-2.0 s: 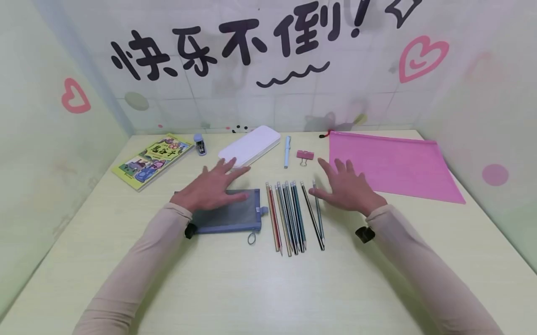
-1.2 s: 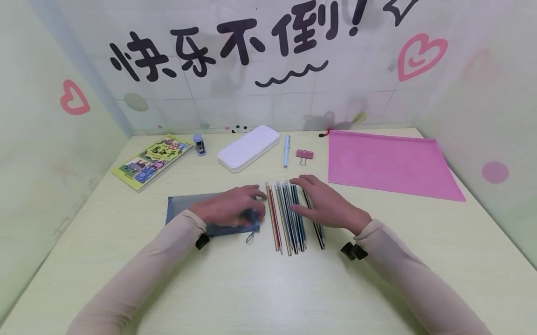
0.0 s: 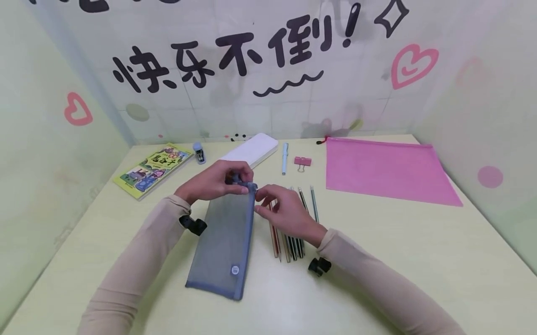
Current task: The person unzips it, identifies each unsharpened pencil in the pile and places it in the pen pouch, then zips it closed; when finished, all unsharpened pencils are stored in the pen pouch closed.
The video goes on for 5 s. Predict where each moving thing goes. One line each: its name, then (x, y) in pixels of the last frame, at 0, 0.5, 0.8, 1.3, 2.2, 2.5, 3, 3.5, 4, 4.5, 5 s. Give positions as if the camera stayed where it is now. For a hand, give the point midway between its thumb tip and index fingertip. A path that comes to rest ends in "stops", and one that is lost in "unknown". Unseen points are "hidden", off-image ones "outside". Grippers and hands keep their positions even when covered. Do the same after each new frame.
blue-gray mesh pen pouch: (222, 240) (221, 238) (222, 230) (222, 222) (223, 214) (230, 213) (233, 211) (227, 214) stops
dark unsharpened pencil: (308, 214) (308, 214) (308, 214) (308, 214) (308, 214) (308, 214) (308, 214) (308, 214) (313, 221) (313, 223) (287, 208)
left hand: (252, 187) (249, 182) (242, 172) (235, 163) (231, 159) (237, 165) (233, 180) (235, 186) stops
right hand: (254, 204) (251, 207) (247, 221) (245, 239) (245, 257) (246, 251) (250, 249) (286, 214) (304, 212) (305, 213) (278, 196)

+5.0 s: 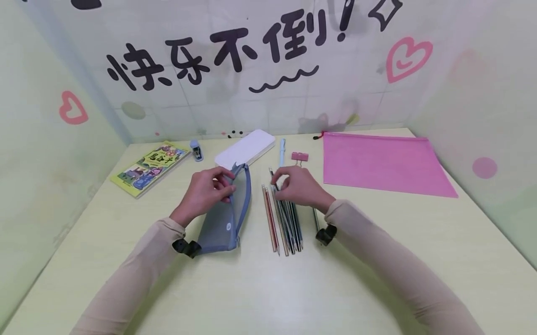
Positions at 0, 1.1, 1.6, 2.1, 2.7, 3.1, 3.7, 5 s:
dark unsharpened pencil: (283, 203) (244, 198) hidden hidden hidden hidden hidden hidden
dark unsharpened pencil: hidden hidden hidden (294, 219) (294, 219) (296, 220) (294, 214) (253, 185)
right hand: (274, 192) (241, 190) (280, 191) (290, 209) (290, 212) (292, 213) (286, 207) (252, 179)

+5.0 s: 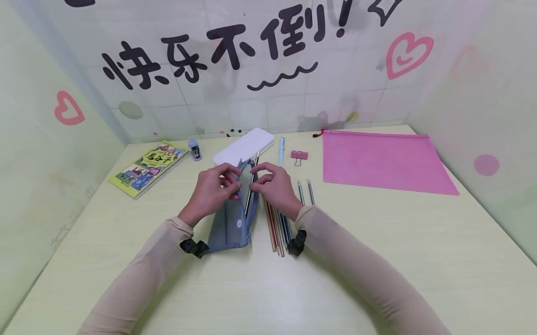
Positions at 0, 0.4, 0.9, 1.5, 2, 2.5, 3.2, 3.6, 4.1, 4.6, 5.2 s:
dark unsharpened pencil: (252, 184) (246, 194) hidden hidden hidden hidden hidden hidden hidden hidden hidden
dark unsharpened pencil: hidden hidden hidden (283, 221) (287, 220) (288, 219) (270, 191) (255, 184) (253, 191) hidden hidden
right hand: (250, 179) (243, 190) (265, 195) (283, 213) (285, 216) (287, 214) (269, 181) (254, 180) (251, 188) (270, 199) (270, 216)

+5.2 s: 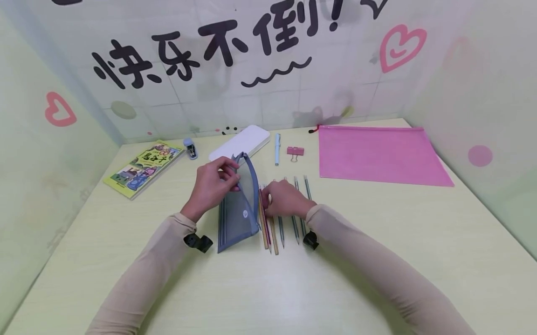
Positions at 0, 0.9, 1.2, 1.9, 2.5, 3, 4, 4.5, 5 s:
tan unsharpened pencil: (272, 221) (277, 223) (278, 214) (261, 175) (248, 190) hidden hidden hidden hidden
red sharpened pencil: (266, 220) (266, 220) (266, 220) (266, 220) (266, 220) (266, 220) (266, 221) (280, 218) (280, 218)
right hand: (266, 213) (268, 212) (271, 204) (260, 165) (247, 188) (255, 181) (256, 211) (257, 215) (263, 203)

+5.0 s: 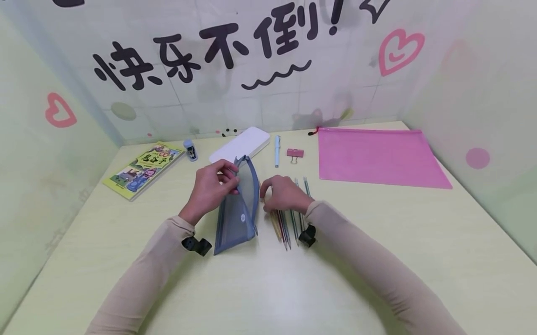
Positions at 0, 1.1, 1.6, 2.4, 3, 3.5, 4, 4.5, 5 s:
blue-gray mesh pen pouch: (237, 208) (239, 210) (237, 209) (235, 207) (238, 212) (234, 200) (234, 199) (229, 210) (220, 209)
tan unsharpened pencil: (272, 213) (249, 191) hidden hidden hidden hidden hidden hidden hidden
left hand: (239, 177) (242, 177) (240, 177) (236, 174) (243, 190) (250, 236) (236, 238) (205, 248) (168, 244)
right hand: (263, 205) (248, 196) (257, 197) (256, 235) (258, 224) (253, 224) (247, 216) (260, 194) (267, 193)

